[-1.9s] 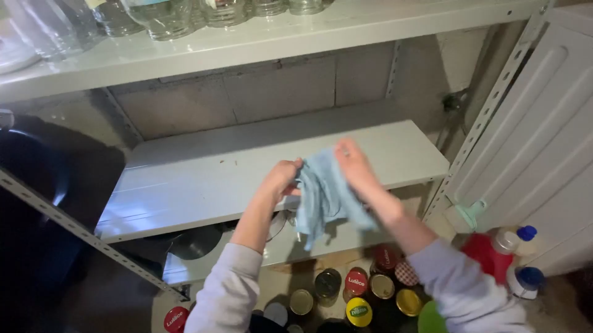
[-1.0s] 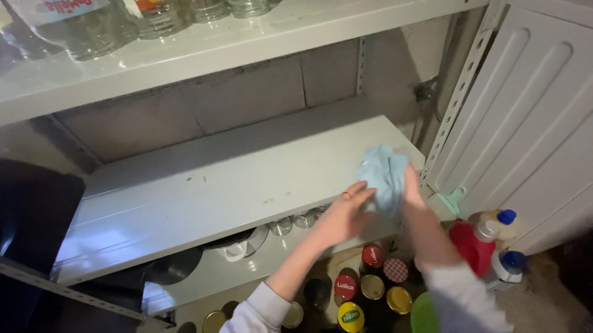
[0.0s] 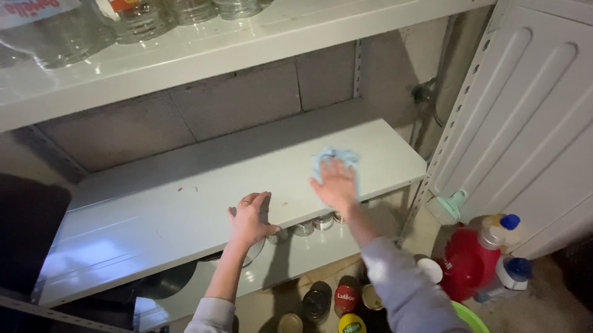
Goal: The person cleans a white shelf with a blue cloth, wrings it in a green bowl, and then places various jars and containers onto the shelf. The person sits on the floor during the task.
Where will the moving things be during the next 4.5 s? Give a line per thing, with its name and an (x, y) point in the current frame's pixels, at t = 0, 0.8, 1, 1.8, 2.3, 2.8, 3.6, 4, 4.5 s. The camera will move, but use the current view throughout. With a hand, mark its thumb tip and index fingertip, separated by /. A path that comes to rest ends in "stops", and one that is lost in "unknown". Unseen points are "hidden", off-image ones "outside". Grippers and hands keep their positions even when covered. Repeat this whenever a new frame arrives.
light blue cloth: (335, 165) (368, 147) (380, 136) (348, 106) (271, 129) (221, 164) (330, 164) (264, 190) (178, 230)
left hand: (278, 233)/(267, 195) (279, 237)/(250, 186) (257, 244)/(237, 191) (257, 242)/(241, 196) (256, 238)/(240, 193) (253, 239)/(237, 194) (154, 228)/(143, 220) (142, 231)/(132, 221) (140, 232)/(133, 223)
right hand: (309, 179)/(322, 162) (361, 160)/(364, 149) (369, 141)/(375, 128) (336, 117)/(340, 103) (258, 141)/(260, 129) (219, 179)/(212, 170) (311, 183)/(320, 166) (236, 209)/(252, 189) (164, 262)/(165, 237)

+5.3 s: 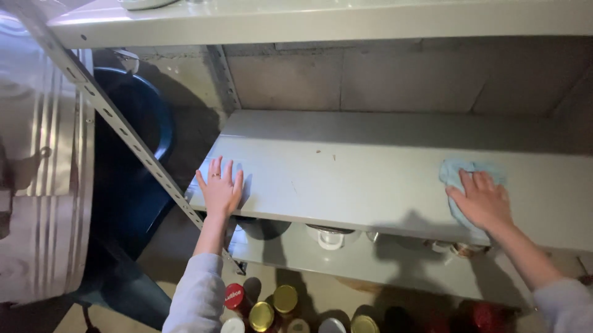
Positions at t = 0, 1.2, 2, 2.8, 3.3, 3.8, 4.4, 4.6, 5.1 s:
light blue cloth: (469, 183) (259, 140) (411, 163) (255, 172) (290, 190) (365, 161) (286, 118) (262, 116) (218, 140)
left hand: (239, 172)/(233, 164) (239, 168)/(231, 160) (227, 171)/(220, 161) (226, 173)/(216, 164) (224, 173)/(215, 165) (223, 175)/(214, 165) (224, 172)/(215, 162) (223, 171)/(214, 159) (217, 168)/(207, 154)
right hand: (451, 187)/(461, 170) (257, 137)/(250, 136) (413, 163)/(409, 163) (252, 181)/(241, 176) (300, 214)/(287, 199) (359, 176)/(361, 162) (266, 123)/(275, 116) (241, 121)/(249, 113) (213, 151)/(209, 140)

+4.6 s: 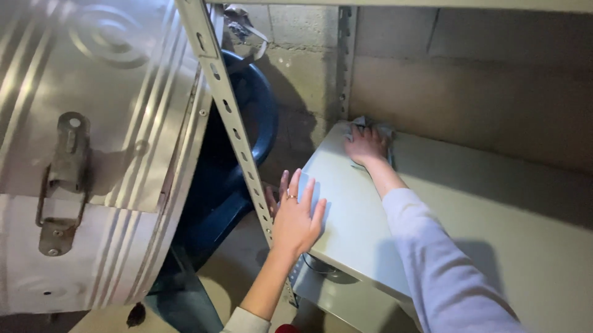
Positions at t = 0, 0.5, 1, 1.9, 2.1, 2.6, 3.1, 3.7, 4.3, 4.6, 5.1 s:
light blue cloth: (371, 135) (314, 153) (317, 198) (477, 255) (537, 260) outside (488, 258) (326, 198) (292, 210) (306, 227) (279, 237)
left hand: (324, 201)/(313, 181) (317, 196)/(307, 174) (312, 195)/(306, 172) (390, 305)/(391, 286) outside/(428, 317) outside outside/(374, 327) (320, 319)/(327, 302) (322, 312)/(330, 299) (327, 317)/(339, 303) (325, 324)/(334, 304)
right hand: (345, 136)/(354, 127) (307, 165)/(302, 150) (290, 214)/(279, 198) (489, 255)/(469, 234) (578, 246)/(560, 225) outside (459, 283)/(467, 257) (311, 217)/(315, 198) (292, 217)/(274, 215) (332, 237)/(299, 237) (280, 250)/(275, 248)

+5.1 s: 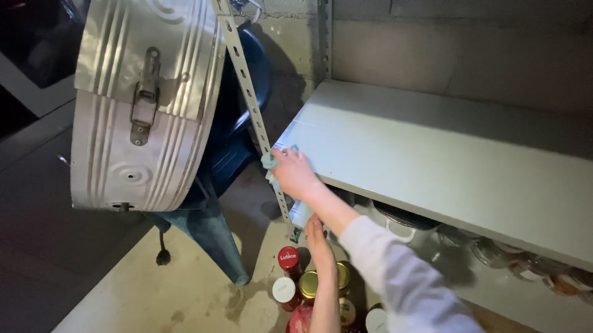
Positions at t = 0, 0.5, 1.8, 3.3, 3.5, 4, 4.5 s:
light blue cloth: (278, 166) (294, 165) (495, 239) outside outside outside outside
left hand: (315, 221)/(322, 212) (328, 219)/(329, 209) (450, 259)/(457, 256) (482, 285)/(489, 285) (498, 301)/(502, 299) outside outside
right hand: (280, 175)/(275, 176) (297, 178)/(300, 172) (502, 263)/(497, 228) outside outside outside outside

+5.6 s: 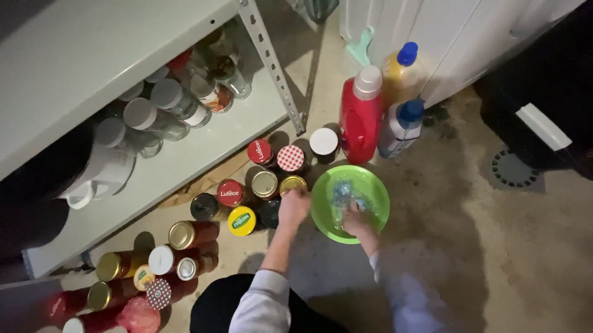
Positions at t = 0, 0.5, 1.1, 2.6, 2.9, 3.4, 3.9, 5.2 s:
light blue cloth: (347, 197) (348, 207) (358, 203) (361, 202) (365, 206) (348, 208) (355, 202) (365, 202)
left hand: (309, 192)/(307, 195) (319, 202)/(320, 202) (357, 210)/(353, 199) (345, 194)/(349, 186) (360, 195)/(365, 188) (336, 191)/(340, 178) (332, 200)/(335, 194) (359, 216)/(355, 200)
right hand: (344, 220)/(340, 208) (351, 208)/(351, 211) (368, 184)/(362, 182) (385, 196)/(393, 169) (372, 215)/(378, 177) (347, 200)/(357, 200) (339, 219)/(336, 206) (391, 197)/(393, 200)

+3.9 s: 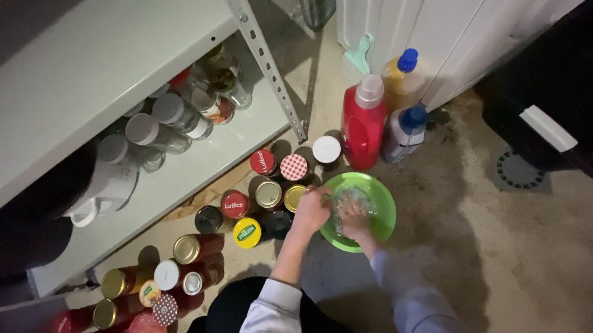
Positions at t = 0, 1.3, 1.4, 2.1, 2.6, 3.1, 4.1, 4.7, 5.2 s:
left hand: (330, 202)/(332, 196) (356, 216)/(351, 201) (359, 218)/(355, 203) (353, 196)/(343, 201) (364, 196)/(346, 195) (363, 205)/(359, 195) (347, 189)/(344, 194) (350, 199)/(349, 199) (373, 204)/(370, 203)
right hand: (337, 220)/(335, 207) (387, 197)/(389, 200) (375, 198)/(374, 205) (357, 186)/(355, 198) (359, 216)/(353, 185) (363, 210)/(361, 194) (348, 183)/(346, 188) (342, 197)/(346, 201) (337, 239)/(350, 240)

